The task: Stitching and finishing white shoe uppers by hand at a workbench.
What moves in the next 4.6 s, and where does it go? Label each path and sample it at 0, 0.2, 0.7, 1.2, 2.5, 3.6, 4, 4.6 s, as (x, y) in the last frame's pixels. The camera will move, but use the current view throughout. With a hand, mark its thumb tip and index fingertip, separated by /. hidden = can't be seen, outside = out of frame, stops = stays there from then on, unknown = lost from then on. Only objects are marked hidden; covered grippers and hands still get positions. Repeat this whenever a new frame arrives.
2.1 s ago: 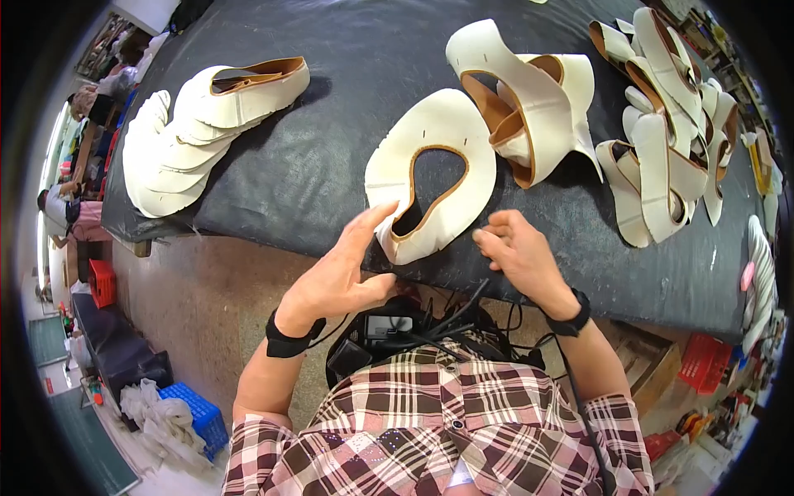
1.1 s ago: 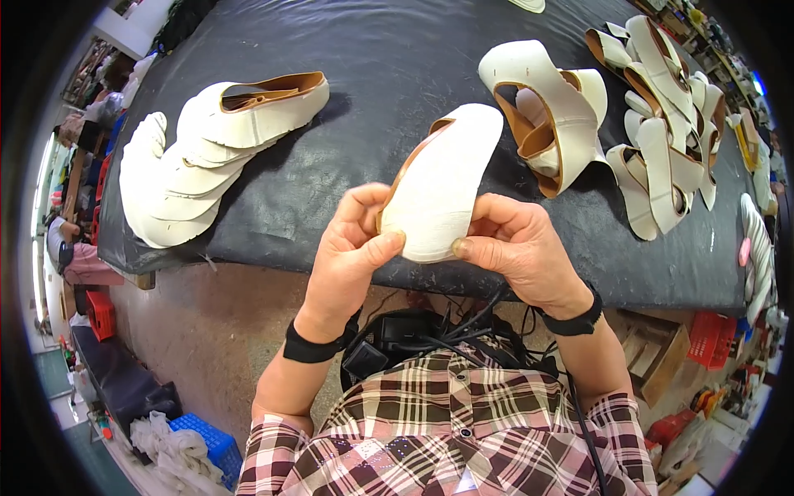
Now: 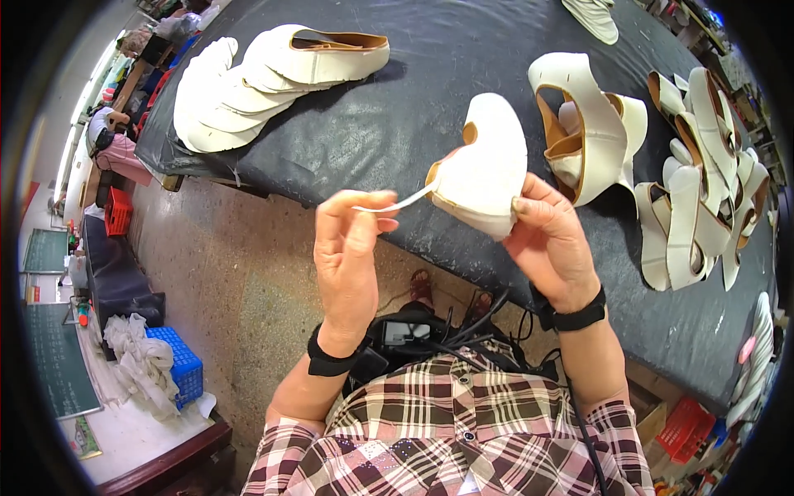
white shoe upper with tan lining: (484, 167) (493, 181) (472, 242) (473, 234) (434, 241) (426, 242) (428, 224) (432, 201)
left hand: (366, 217)/(370, 191) (433, 236)/(428, 184) (454, 200)/(459, 170) (461, 189)/(470, 159) (459, 285)/(460, 248) (444, 276)/(434, 271) (449, 257)/(437, 244) (450, 243)/(454, 227)
right hand: (518, 201)/(499, 177) (535, 203)/(507, 181) (536, 238)/(544, 226) (518, 234)/(524, 224) (498, 244)/(503, 238) (473, 266)/(479, 241) (471, 267)/(476, 264) (457, 261)/(465, 260)

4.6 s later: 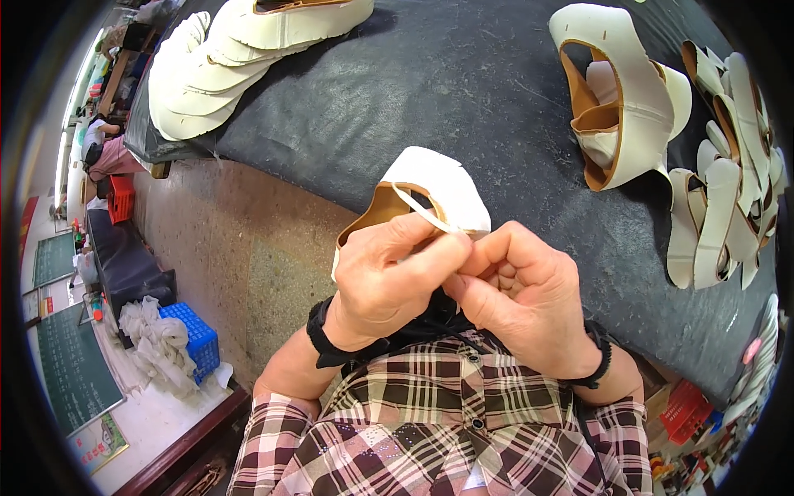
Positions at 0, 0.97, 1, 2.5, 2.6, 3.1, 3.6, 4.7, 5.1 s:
white shoe upper with tan lining: (424, 198) (403, 202) (403, 203) (399, 207) (394, 203) (401, 228) (377, 232) (343, 274) (342, 250)
left hand: (449, 249)/(453, 234) (403, 203)/(411, 198) (403, 201)/(411, 199) (358, 173)/(371, 174) (358, 183)/(369, 183) (416, 285)/(378, 224) (407, 310)/(373, 252) (334, 302)/(340, 257) (321, 271)/(320, 229)
right hand: (456, 280)/(467, 276) (421, 269)/(421, 253) (423, 269)/(425, 252) (408, 265)/(391, 241) (418, 279)/(402, 260) (417, 267)/(411, 254) (393, 275)/(389, 269) (355, 259)/(345, 264) (357, 226)/(332, 224)

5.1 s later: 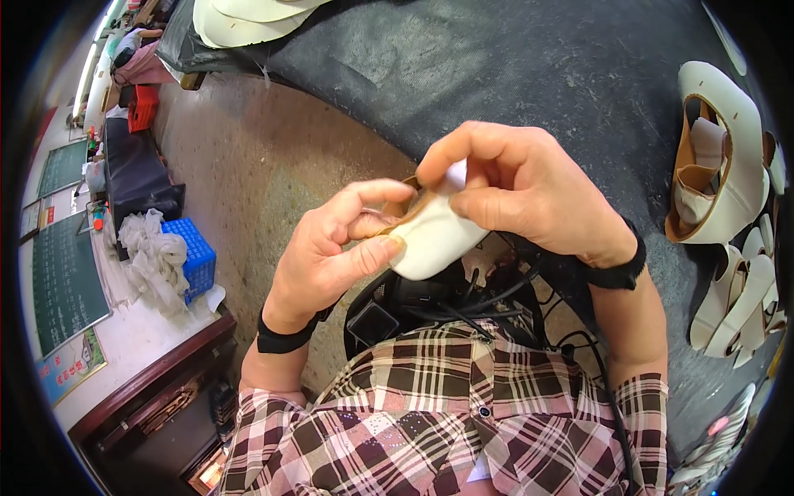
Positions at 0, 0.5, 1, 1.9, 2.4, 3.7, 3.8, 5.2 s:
white shoe upper with tan lining: (434, 229) (468, 231) (459, 248) outside outside outside outside outside
white shoe upper with tan lining: (720, 154) (720, 154) (720, 154) (720, 154) (720, 154) (720, 154) (720, 154) (693, 182)
left hand: (398, 247)/(401, 191) (439, 291)/(446, 254) (432, 304)/(438, 271) outside outside outside outside (664, 220)/(669, 162)
right hand: (468, 210)/(435, 197) (476, 260)/(478, 260) (471, 232)/(470, 230) outside outside/(577, 4) outside outside (698, 188)/(714, 162)

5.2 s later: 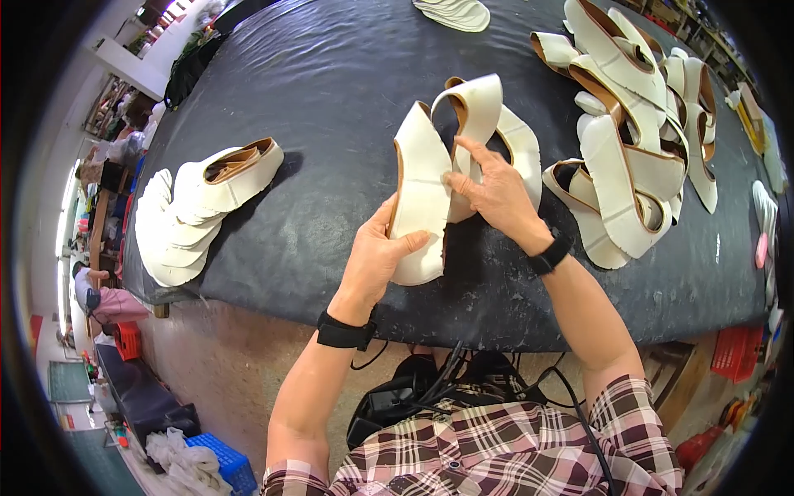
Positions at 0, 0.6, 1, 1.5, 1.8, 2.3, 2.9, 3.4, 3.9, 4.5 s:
white shoe upper with tan lining: (419, 192) (293, 254) (257, 292) (209, 275) (200, 262) (228, 252) (259, 300) (278, 320) (282, 328) (242, 328)
white shoe upper with tan lining: (474, 130) (468, 147) stops
left hand: (429, 235)/(416, 193) (319, 245)/(328, 223) (300, 265)/(303, 242) (279, 297)/(273, 271) (262, 268)/(260, 256) (294, 280)/(297, 244) (314, 268)/(328, 229) (360, 320)/(359, 297) (359, 348)/(357, 312) (347, 352)/(343, 311)
right hand: (457, 179)/(460, 144) (423, 252)/(421, 230) (336, 305)/(334, 296) (304, 295)/(296, 285) (310, 279)/(303, 271) (357, 232)/(340, 219) (386, 288)/(380, 274) (406, 307)/(410, 308) (396, 364)/(357, 296) (361, 312)/(355, 304)

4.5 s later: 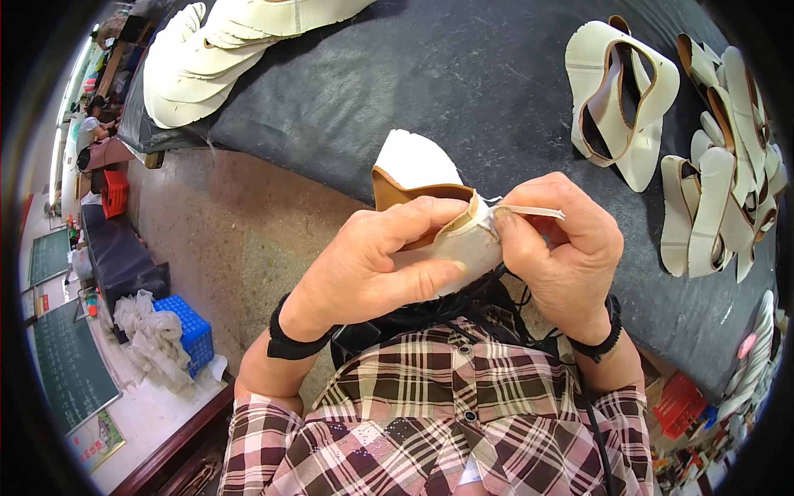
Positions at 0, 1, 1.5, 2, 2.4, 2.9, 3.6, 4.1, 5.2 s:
white shoe upper with tan lining: (434, 211) (453, 209) (471, 203) (454, 208) (448, 203) (442, 199) (470, 204) (463, 203) (464, 237)
left hand: (453, 264)/(469, 206) (472, 280)/(462, 261) (509, 292)/(500, 269) (482, 291)/(489, 275) (475, 285)/(483, 272) (476, 279)/(474, 259) (502, 255)/(479, 216) (484, 261)/(503, 251) (467, 166)/(473, 188)
right hand: (499, 218)/(503, 205) (511, 268)/(513, 264) (555, 217)/(532, 220) (513, 218)/(524, 258) (518, 263)/(515, 261) (511, 233)/(508, 235) (524, 280)/(532, 262) (495, 303)/(508, 275) (467, 254)/(474, 246)

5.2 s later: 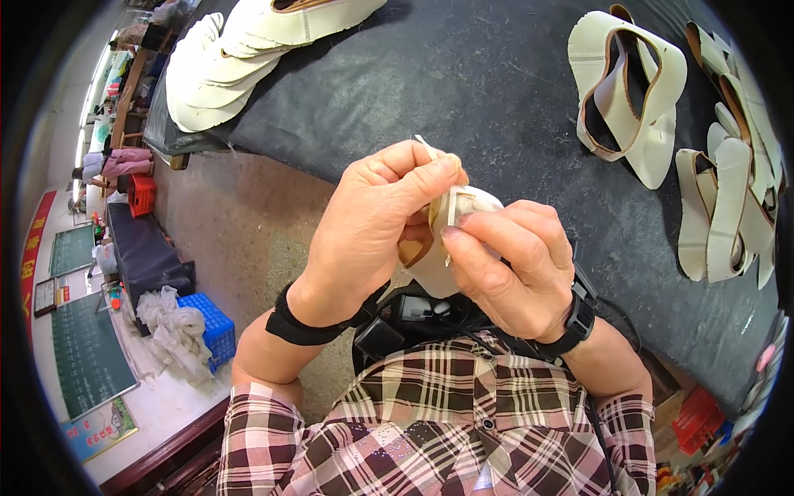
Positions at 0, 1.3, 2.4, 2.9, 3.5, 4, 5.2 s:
white shoe upper with tan lining: (449, 229) (429, 229) (388, 250) (367, 231) (287, 19) (353, 6) (274, 53)
left hand: (450, 158)/(458, 180) (446, 250)/(418, 179) (392, 318)/(371, 272) (351, 320)/(353, 284) outside (451, 54)/(468, 31) (275, 30)/(277, 21)
right hand: (457, 248)/(458, 237) (478, 235)/(473, 196) (432, 258)/(408, 234) (365, 281)/(356, 273) (423, 124)/(418, 124) (442, 10)/(457, 5) (603, 126)/(632, 79)

